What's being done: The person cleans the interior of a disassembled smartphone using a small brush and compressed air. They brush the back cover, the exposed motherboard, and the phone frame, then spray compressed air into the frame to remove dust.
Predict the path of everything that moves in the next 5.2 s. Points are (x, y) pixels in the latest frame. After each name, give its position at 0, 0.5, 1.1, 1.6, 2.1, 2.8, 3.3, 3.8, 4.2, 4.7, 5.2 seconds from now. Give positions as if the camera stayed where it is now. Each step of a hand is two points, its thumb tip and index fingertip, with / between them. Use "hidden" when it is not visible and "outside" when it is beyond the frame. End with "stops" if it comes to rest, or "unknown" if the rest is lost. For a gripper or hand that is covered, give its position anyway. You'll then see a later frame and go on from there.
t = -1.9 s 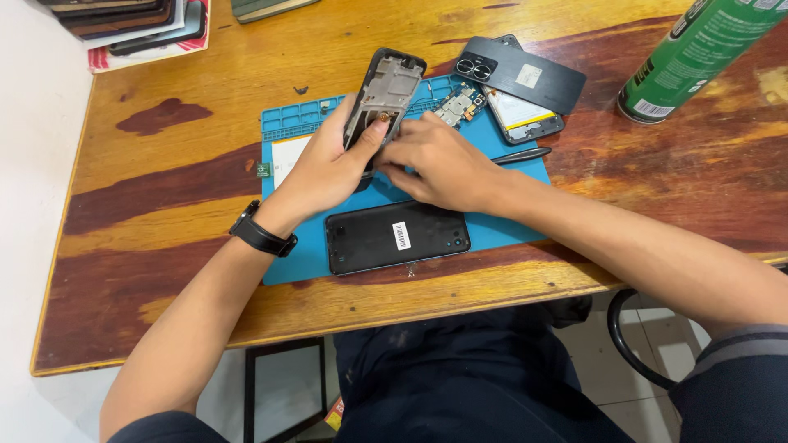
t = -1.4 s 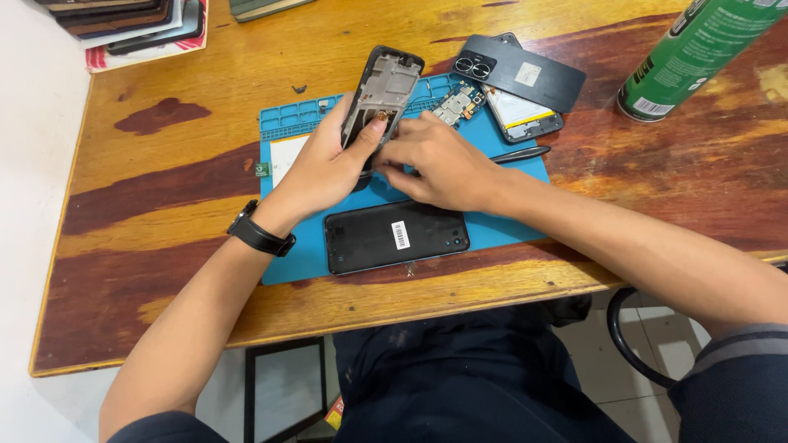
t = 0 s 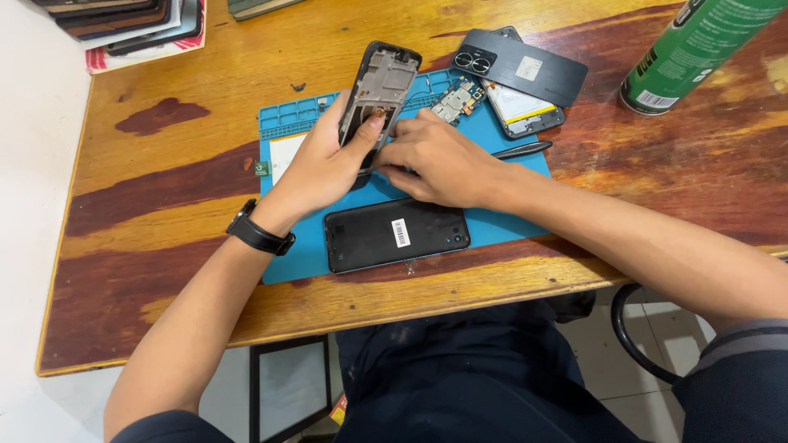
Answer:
disassembled smartphone frame: (376, 107) (373, 107) (375, 108) (373, 107) (357, 106) (358, 105) (358, 106) (357, 105) (355, 105) (357, 109) (363, 106)
small black brush: (499, 155) (499, 155) (499, 155) (499, 155) (499, 155) (483, 159) (483, 161) (441, 161) (422, 162) (436, 162) (434, 161)
left hand: (380, 119)/(386, 102) (379, 120)/(385, 102) (379, 121)/(387, 101) (379, 121)/(384, 102) (361, 104)/(374, 110) (363, 103)/(377, 108) (365, 103)/(378, 108) (362, 104)/(377, 112) (360, 104)/(376, 109) (361, 107)/(374, 107) (368, 107)/(381, 104)
right hand: (388, 180)/(382, 174) (385, 179)/(378, 171) (383, 179)/(379, 171) (390, 188)/(384, 181) (403, 156)/(386, 141) (487, 167)/(482, 161) (495, 154)/(493, 144) (450, 165)/(449, 160) (426, 156)/(442, 160) (441, 159)/(451, 163) (436, 162)/(448, 163)

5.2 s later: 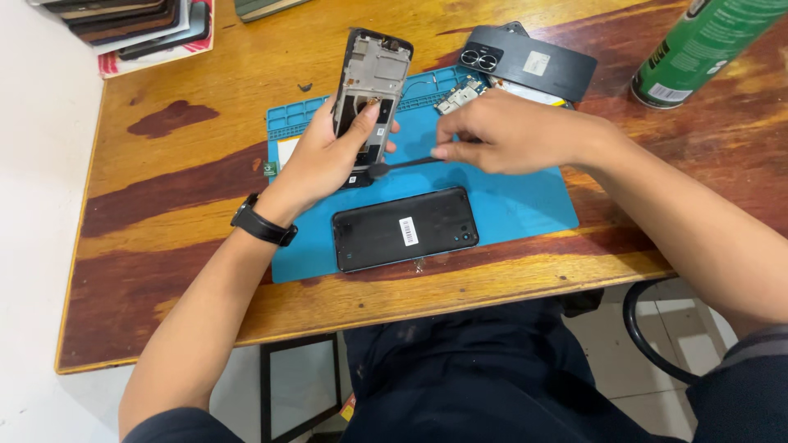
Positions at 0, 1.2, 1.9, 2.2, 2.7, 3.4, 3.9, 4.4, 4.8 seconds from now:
small black brush: (441, 158) (428, 158) (425, 154) (424, 154) (432, 154) (444, 150) (486, 132) (490, 120) (490, 120)
left hand: (374, 105)/(387, 102) (376, 110)/(389, 101) (382, 114)/(394, 98) (379, 110)/(391, 101) (375, 106)/(388, 106) (372, 103)/(385, 99) (388, 117)/(397, 85) (383, 116)/(387, 90) (376, 108)/(382, 89)
right hand: (443, 158)/(455, 160) (439, 159)/(448, 153) (437, 154)/(452, 151) (437, 152)/(457, 150) (439, 154)/(459, 150) (435, 154)/(445, 147) (474, 94)/(464, 85) (417, 147)/(409, 137) (405, 154)/(392, 144)

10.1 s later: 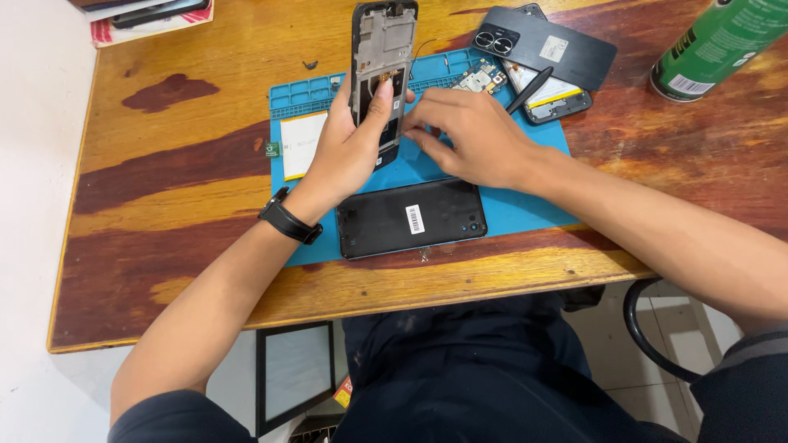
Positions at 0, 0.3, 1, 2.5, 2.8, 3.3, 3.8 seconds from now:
disassembled smartphone frame: (382, 82) (383, 83) (383, 82) (366, 81) stops
left hand: (386, 87)/(400, 72) (386, 86)/(402, 74) (388, 86)/(401, 74) (367, 75)/(399, 88) stops

